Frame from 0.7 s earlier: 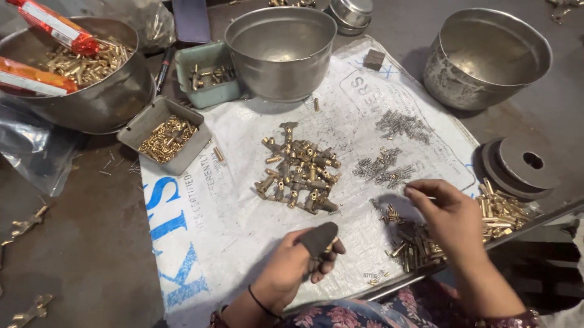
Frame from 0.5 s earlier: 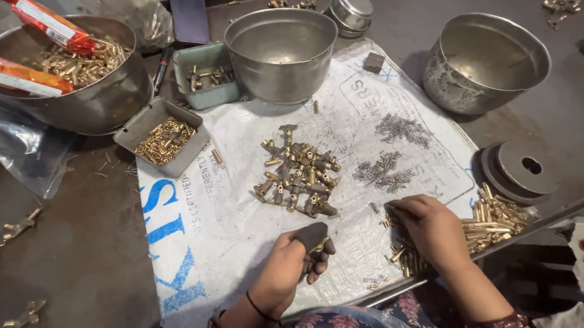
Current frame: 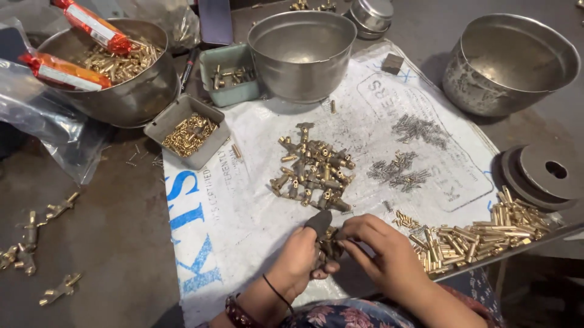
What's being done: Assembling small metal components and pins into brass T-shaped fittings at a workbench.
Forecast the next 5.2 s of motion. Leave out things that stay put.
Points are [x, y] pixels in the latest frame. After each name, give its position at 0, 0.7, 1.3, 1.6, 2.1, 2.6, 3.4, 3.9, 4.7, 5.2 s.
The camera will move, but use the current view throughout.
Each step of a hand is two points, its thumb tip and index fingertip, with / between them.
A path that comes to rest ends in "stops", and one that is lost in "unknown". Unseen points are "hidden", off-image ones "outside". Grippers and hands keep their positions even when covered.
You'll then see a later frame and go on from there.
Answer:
brass T-shaped fitting: [328, 244] [195, 264] [74, 282] [74, 282] [74, 282] [74, 282] [74, 282] [74, 282] hidden hidden
brass T-shaped fitting: [334, 202] [339, 203] [351, 216] [343, 234] [345, 240] [343, 236] [354, 240] [344, 260] [331, 242] [329, 245]
short brass cylindrical pin: hidden hidden hidden hidden hidden [500, 192] [460, 184] stops
left hand: [322, 215]/[336, 240] [236, 234]/[238, 242] [353, 237]/[362, 221] [338, 251]/[350, 233] [354, 257]/[362, 243] [357, 248]/[363, 241] [347, 263]/[361, 243] [348, 241]/[357, 260] [330, 213]/[342, 245] [332, 218]/[336, 241]
right hand: [344, 247]/[345, 239] [342, 217]/[339, 197] [377, 196]/[374, 180] [358, 210]/[350, 197] [361, 245]/[363, 238] [491, 228]/[487, 213] [372, 234]/[366, 225] [396, 221]/[393, 208] [396, 208]/[406, 200] [347, 248]/[342, 235]

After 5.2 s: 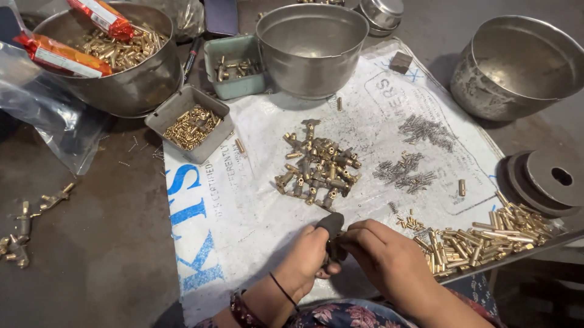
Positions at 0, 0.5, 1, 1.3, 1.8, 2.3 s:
brass T-shaped fitting: [332, 248] [290, 238] [176, 214] stops
brass T-shaped fitting: [285, 179] [285, 179] [282, 180] [246, 180] [342, 222] [351, 228]
left hand: [335, 220]/[338, 242] [287, 232]/[293, 240] [273, 189]/[266, 175] [246, 193]/[245, 176] [345, 231]/[359, 208] [366, 245]/[366, 220]
right hand: [351, 251]/[347, 238] [372, 240]/[373, 230] [407, 223]/[413, 215] [524, 221]/[521, 219] [439, 232]/[439, 216] [399, 275]/[397, 264]

